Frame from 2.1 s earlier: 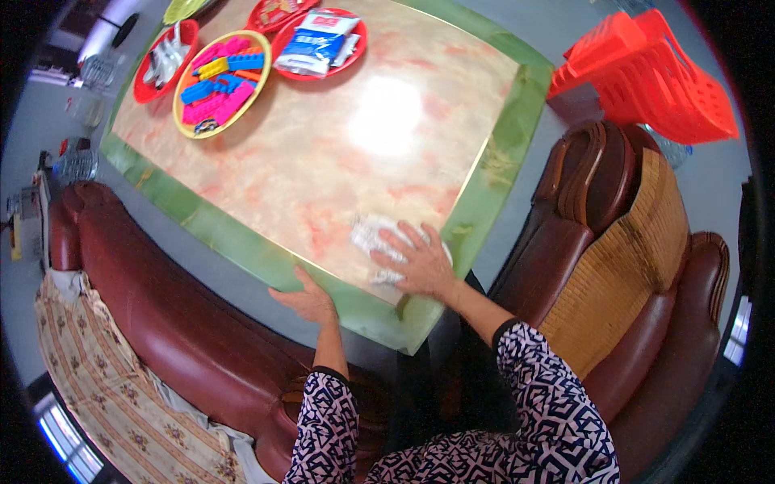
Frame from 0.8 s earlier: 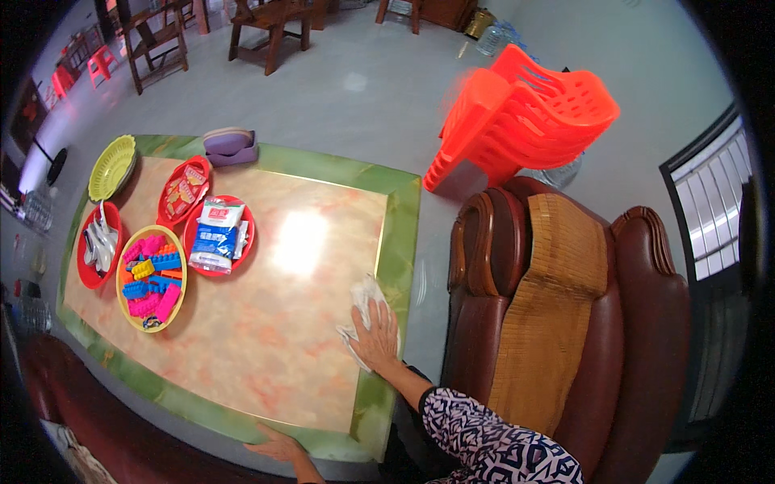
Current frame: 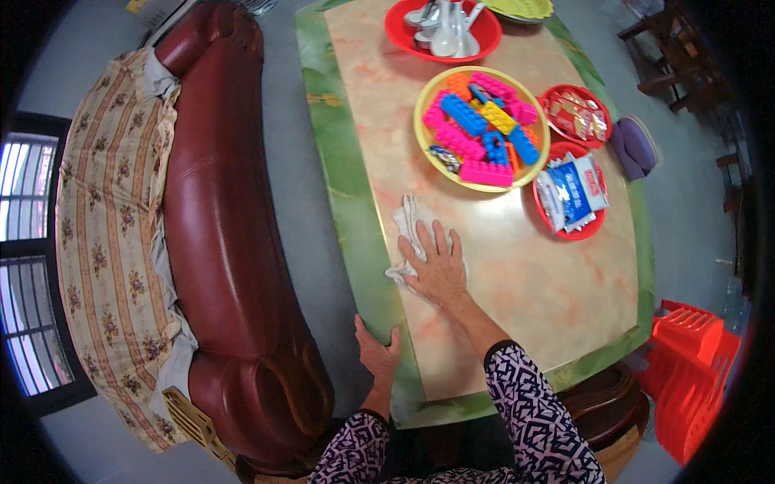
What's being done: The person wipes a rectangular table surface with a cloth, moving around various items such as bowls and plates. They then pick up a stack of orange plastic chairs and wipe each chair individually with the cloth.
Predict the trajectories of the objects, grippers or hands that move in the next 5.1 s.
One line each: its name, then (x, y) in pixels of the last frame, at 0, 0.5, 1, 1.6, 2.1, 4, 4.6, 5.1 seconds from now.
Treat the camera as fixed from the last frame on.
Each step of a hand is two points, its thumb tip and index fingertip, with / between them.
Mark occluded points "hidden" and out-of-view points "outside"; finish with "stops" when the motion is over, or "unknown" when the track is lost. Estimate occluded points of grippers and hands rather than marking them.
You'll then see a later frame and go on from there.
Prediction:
white cleaning cloth: (419, 238) (386, 165) (355, 243) (408, 379) (380, 317) (378, 153) (357, 77) (359, 63)
yellow bowl of toy blocks: (481, 128) (481, 128) (481, 128) (481, 128) (481, 128) (481, 128) (458, 138) (411, 114)
left hand: (395, 329)/(356, 316) (405, 332)/(363, 318) (397, 332)/(360, 315) (373, 333)/(389, 330) (348, 330)/(364, 331) (395, 180)/(361, 157) (362, 95)/(342, 77) (355, 85)/(348, 60)
right hand: (405, 277)/(404, 241) (369, 186)/(368, 157) (354, 280)/(339, 255) (401, 409)/(390, 389) (373, 350)/(363, 324) (456, 208)/(443, 203) (483, 265)/(476, 259) (495, 368)/(503, 367)

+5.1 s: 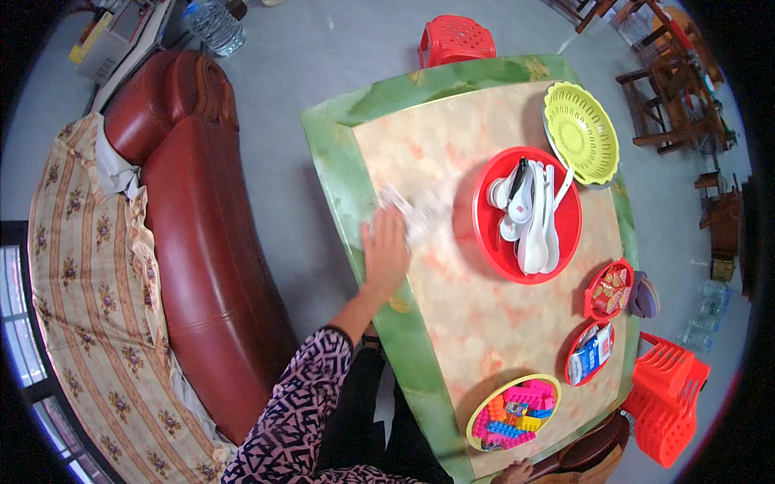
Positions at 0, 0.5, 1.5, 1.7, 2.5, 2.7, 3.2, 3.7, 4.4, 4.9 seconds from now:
white cleaning cloth: (409, 214) (436, 269) (464, 349) (455, 330) (431, 264) (427, 266) (480, 178) (423, 266) (390, 165) (401, 284)
red bowl of white spoons: (527, 214) (527, 214) (543, 308) stops
left hand: (405, 245)/(397, 212) (441, 300)/(450, 274) (454, 369)/(479, 357) (448, 353)/(471, 338) (384, 288)/(362, 258) (363, 261)/(348, 255) (366, 261)/(349, 260) (368, 260)/(349, 258) (370, 261)/(355, 257) (346, 265)/(368, 255)
right hand: (524, 452)/(527, 447) (511, 309)/(502, 304) (527, 361)/(525, 356) (523, 368)/(515, 365) (416, 295)/(418, 270) (412, 289)/(419, 269) (466, 189)/(477, 168) (401, 300)/(411, 267) (373, 191)/(367, 163) (385, 317)/(381, 290)

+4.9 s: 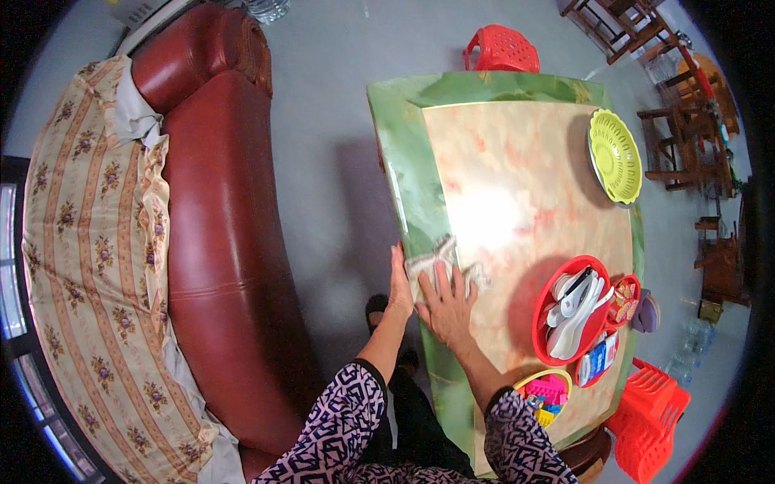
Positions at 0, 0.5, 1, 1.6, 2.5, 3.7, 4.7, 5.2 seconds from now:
white cleaning cloth: (442, 271) (425, 205) (410, 143) (397, 108) (492, 107) (544, 129) (553, 217) (506, 237)
left hand: (390, 246)/(406, 240) (395, 249)/(412, 255) (389, 223)/(402, 233) (365, 137)/(348, 139) (400, 106)/(388, 99) (389, 105)/(374, 98) stops
right hand: (421, 303)/(424, 274) (401, 230)/(406, 197) (387, 169)/(387, 135) (375, 124)/(384, 100) (469, 111)/(488, 97) (518, 123)/(540, 117) (529, 207)/(553, 206) (474, 223)/(508, 226)

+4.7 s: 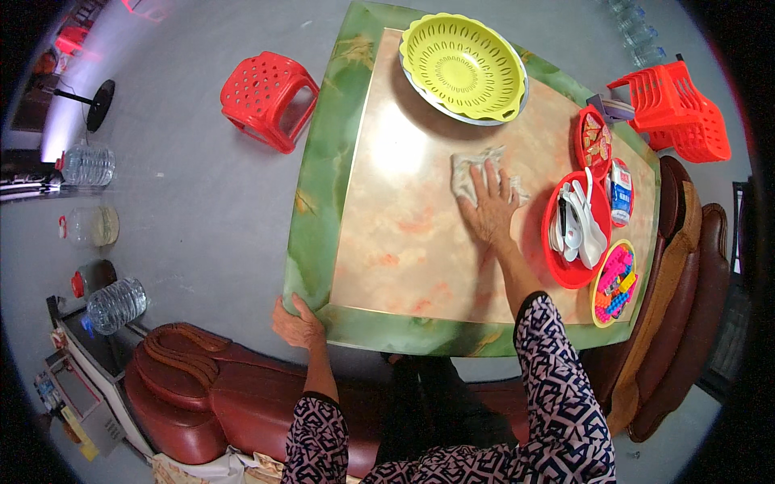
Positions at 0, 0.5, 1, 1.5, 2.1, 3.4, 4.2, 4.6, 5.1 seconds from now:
white cleaning cloth: (484, 179) (478, 249) (434, 224) (350, 153) (373, 300) (496, 255) (476, 275) (452, 281) (404, 143)
left hand: (293, 295)/(278, 299) (296, 290)/(280, 293) (291, 293)/(274, 298) (297, 299)/(283, 301) (289, 288)/(273, 292) (375, 297)/(355, 285) (379, 297)/(357, 284) (382, 300)/(359, 287) unknown
right hand: (461, 200)/(474, 170) (449, 271)/(469, 241) (407, 251)/(419, 216) (328, 186)/(322, 156) (365, 336)/(352, 314) (465, 272)/(488, 243) (448, 302)/(462, 269) (429, 311)/(433, 278) (380, 172)/(379, 137)

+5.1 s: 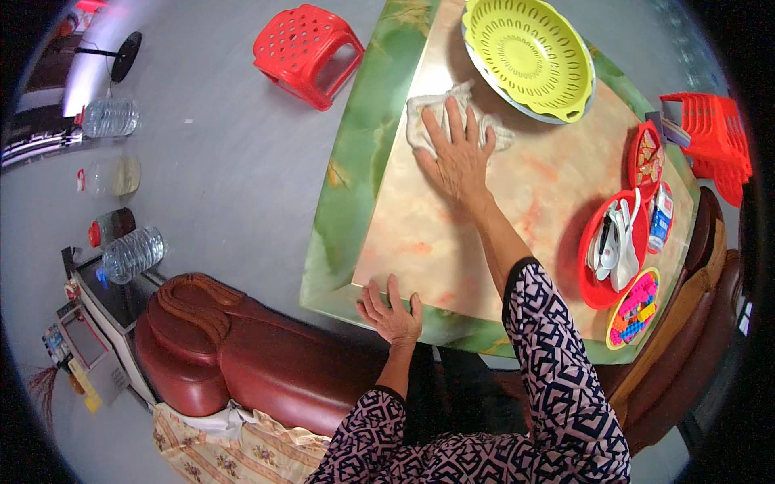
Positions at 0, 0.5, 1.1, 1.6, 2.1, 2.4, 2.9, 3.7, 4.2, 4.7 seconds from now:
white cleaning cloth: (454, 123) (427, 187) (361, 257) (383, 141) (409, 55) (419, 49) (441, 198) (440, 162) (509, 162) (499, 166)
right hand: (423, 151)/(427, 113) (398, 222)/(402, 183) (339, 283)/(335, 253) (351, 172)/(351, 133) (373, 75)/(382, 44) (383, 63)/(402, 34) (400, 191)/(439, 175) (396, 152)/(432, 135) (466, 133)/(497, 126) (461, 147)/(501, 145)

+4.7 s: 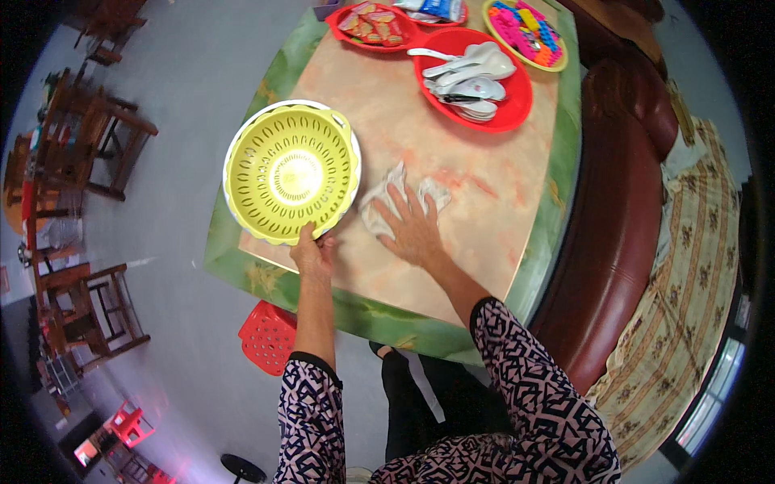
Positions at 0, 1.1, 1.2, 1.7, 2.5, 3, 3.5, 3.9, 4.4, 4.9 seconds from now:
white cleaning cloth: (400, 203) (397, 252) (399, 222) (413, 142) (394, 120) (370, 125) (339, 123) (302, 135) (337, 246) (283, 192)
stacked yellow-green and grey colanders: (292, 172) (492, 195) stops
left hand: (311, 220)/(312, 220) (442, 246)/(421, 241) (363, 248)/(348, 239) (294, 261)/(269, 256) (295, 267)/(269, 260) (296, 264)/(271, 258) (297, 266)/(271, 260) (297, 263)/(272, 257) (299, 260)/(274, 252) (274, 262)/(250, 256)
right hand: (383, 237)/(380, 202) (388, 284)/(387, 253) (383, 254)/(384, 219) (384, 157)/(401, 126) (373, 144)/(378, 109) (355, 157)/(348, 125) (335, 156)/(321, 127) (297, 166)/(282, 139) (337, 283)/(318, 254) (288, 227)/(266, 202)

